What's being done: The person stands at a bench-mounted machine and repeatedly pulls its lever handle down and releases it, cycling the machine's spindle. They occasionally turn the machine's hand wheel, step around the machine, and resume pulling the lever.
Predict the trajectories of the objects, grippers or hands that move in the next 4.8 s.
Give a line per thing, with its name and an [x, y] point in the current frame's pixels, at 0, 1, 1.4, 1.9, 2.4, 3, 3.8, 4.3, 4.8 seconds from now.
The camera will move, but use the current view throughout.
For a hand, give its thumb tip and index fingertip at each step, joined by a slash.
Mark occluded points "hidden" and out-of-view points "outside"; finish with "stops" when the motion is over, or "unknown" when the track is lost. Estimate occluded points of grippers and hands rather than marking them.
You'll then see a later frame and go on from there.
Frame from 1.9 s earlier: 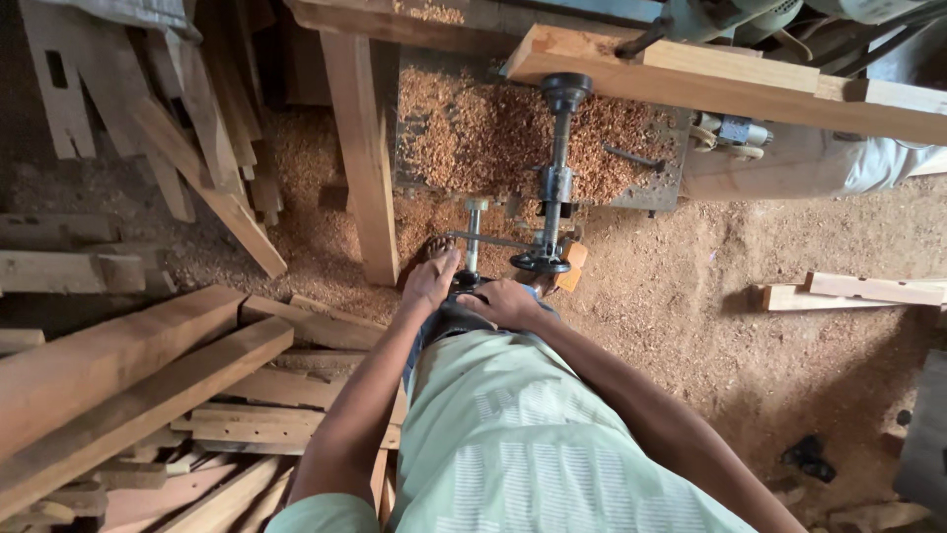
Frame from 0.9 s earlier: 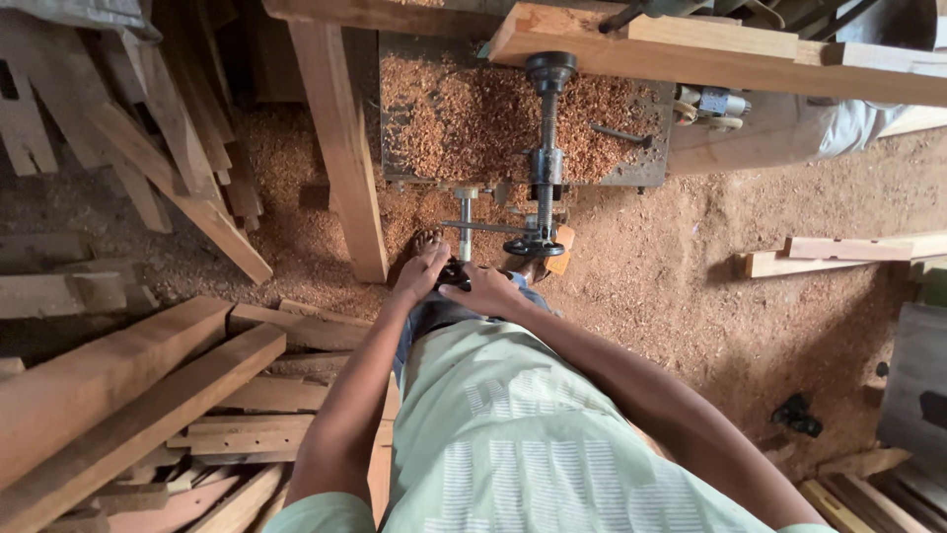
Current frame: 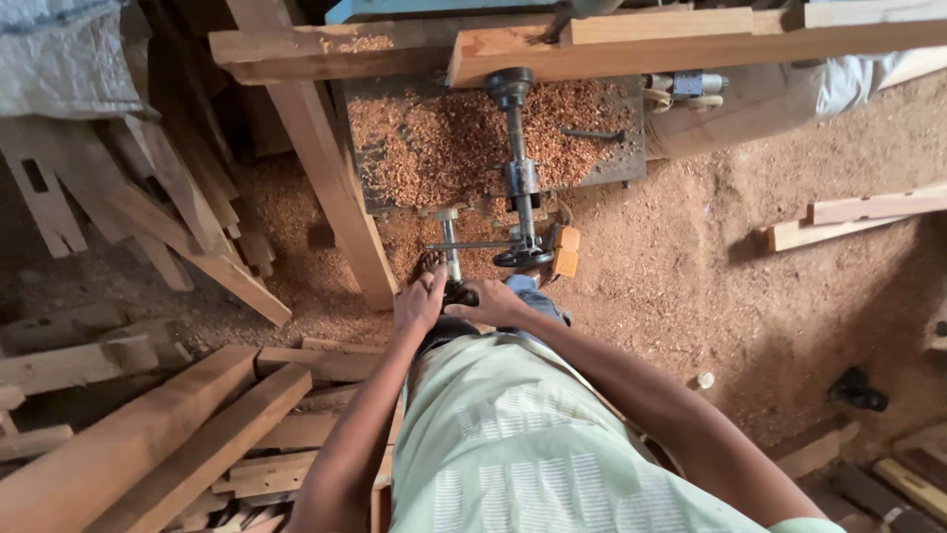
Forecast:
left hand: [442, 270]/[437, 284] [437, 267]/[437, 280] [438, 264]/[439, 282] [437, 261]/[438, 282] [438, 260]/[442, 273] [437, 261]/[439, 263] [434, 262]/[439, 276] [435, 262]/[438, 284] [436, 259]/[435, 285]
right hand: [444, 313]/[463, 294] [444, 313]/[456, 294] [445, 315]/[462, 291] [441, 315]/[460, 292] [441, 316]/[460, 293] [442, 316]/[461, 295] [443, 316]/[454, 288] [459, 315]/[480, 311] [458, 315]/[482, 316]

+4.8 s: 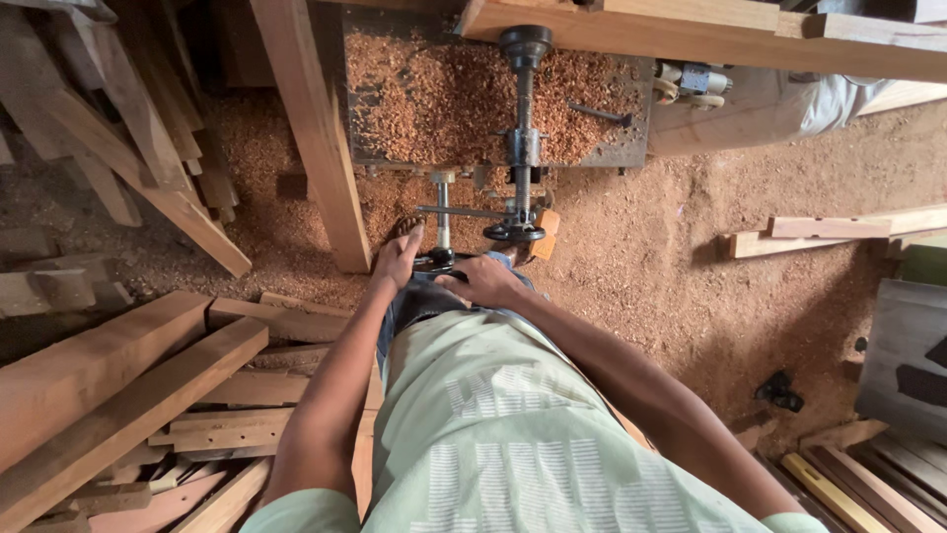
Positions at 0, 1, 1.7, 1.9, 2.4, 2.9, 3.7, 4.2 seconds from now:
left hand: [422, 223]/[416, 250] [420, 223]/[421, 244] [421, 226]/[423, 241] [422, 224]/[425, 218] [421, 225]/[426, 228] [423, 223]/[426, 227] [418, 222]/[421, 239] [422, 225]/[420, 232]
right hand: [440, 283]/[463, 287] [436, 283]/[454, 283] [436, 283]/[459, 285] [437, 282]/[458, 285] [436, 283]/[457, 283] [431, 281]/[456, 273] [418, 283]/[434, 268] [419, 285]/[436, 267]

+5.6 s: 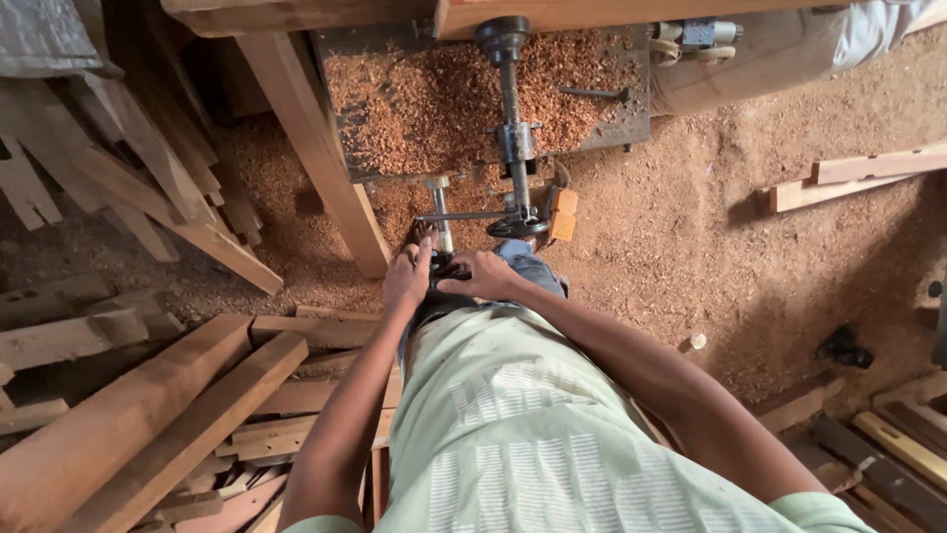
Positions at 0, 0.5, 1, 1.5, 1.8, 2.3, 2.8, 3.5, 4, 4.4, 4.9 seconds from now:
left hand: [427, 240]/[422, 258] [426, 239]/[424, 258] [428, 240]/[425, 258] [429, 237]/[427, 258] [429, 237]/[427, 255] [427, 240]/[431, 252] [424, 234]/[429, 238] [426, 234]/[431, 238] [424, 236]/[429, 238] [427, 236]/[431, 263] [430, 241]/[425, 263]

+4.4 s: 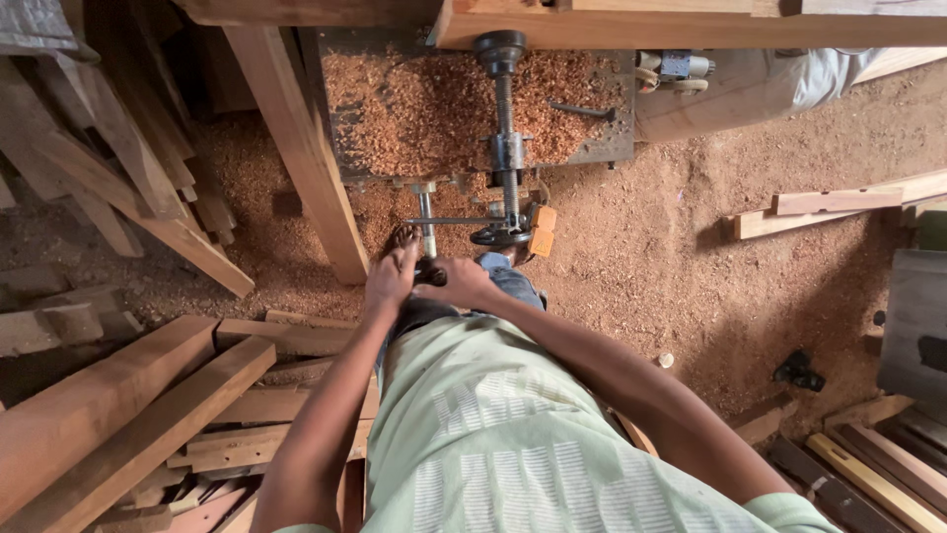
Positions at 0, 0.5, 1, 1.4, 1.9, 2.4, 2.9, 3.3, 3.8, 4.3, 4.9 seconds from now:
left hand: [411, 241]/[412, 268] [413, 245]/[407, 268] [414, 246]/[409, 267] [416, 245]/[412, 263] [418, 246]/[415, 265] [420, 245]/[417, 250] [408, 242]/[414, 253] [403, 236]/[407, 252] [408, 239]/[408, 252] [404, 237]/[410, 248] [404, 239]/[405, 253]
right hand: [407, 295]/[432, 259] [413, 295]/[433, 265] [415, 295]/[436, 268] [415, 294]/[437, 264] [419, 294]/[441, 267] [420, 294]/[442, 272] [407, 294]/[421, 270] stops

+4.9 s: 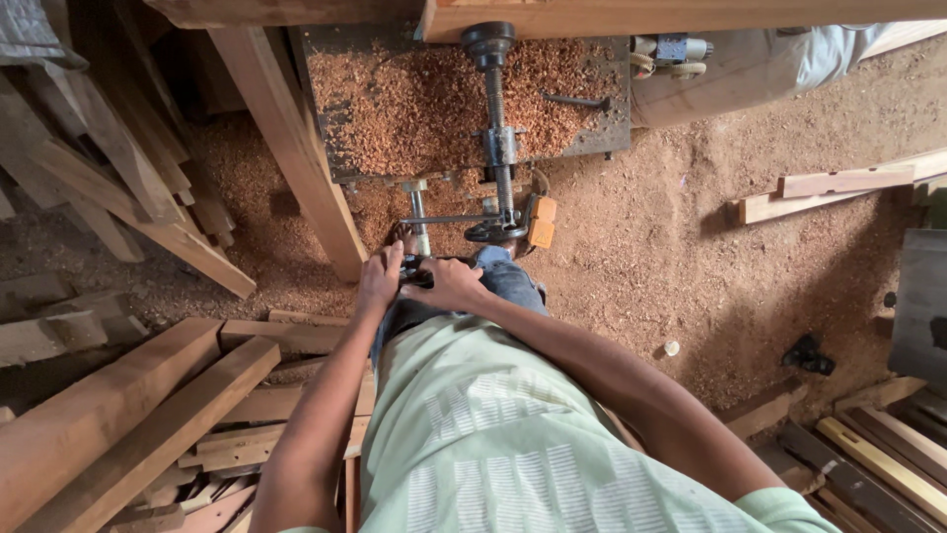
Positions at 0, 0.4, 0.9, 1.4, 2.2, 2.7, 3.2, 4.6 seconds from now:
right hand: [402, 295]/[423, 273] [421, 292]/[441, 277] [421, 292]/[446, 277] [420, 292]/[444, 276] [421, 292]/[446, 279] [421, 292]/[448, 279] [420, 293]/[438, 264] [409, 291]/[436, 263]

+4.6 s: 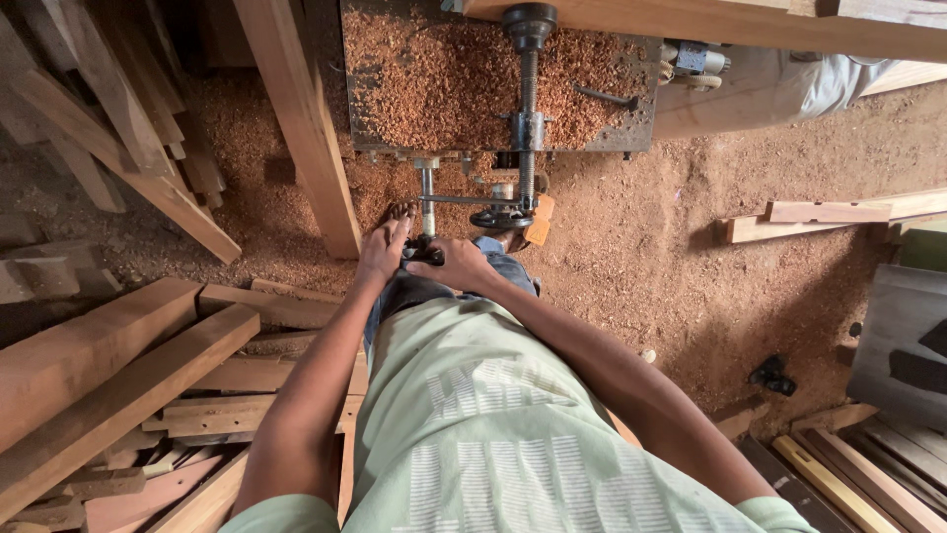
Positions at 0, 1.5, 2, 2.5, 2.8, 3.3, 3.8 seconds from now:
right hand: [404, 271]/[432, 245] [426, 272]/[447, 263] [428, 271]/[452, 266] [428, 271]/[450, 267] [428, 271]/[450, 267] [428, 271]/[448, 262] [421, 269]/[445, 233]

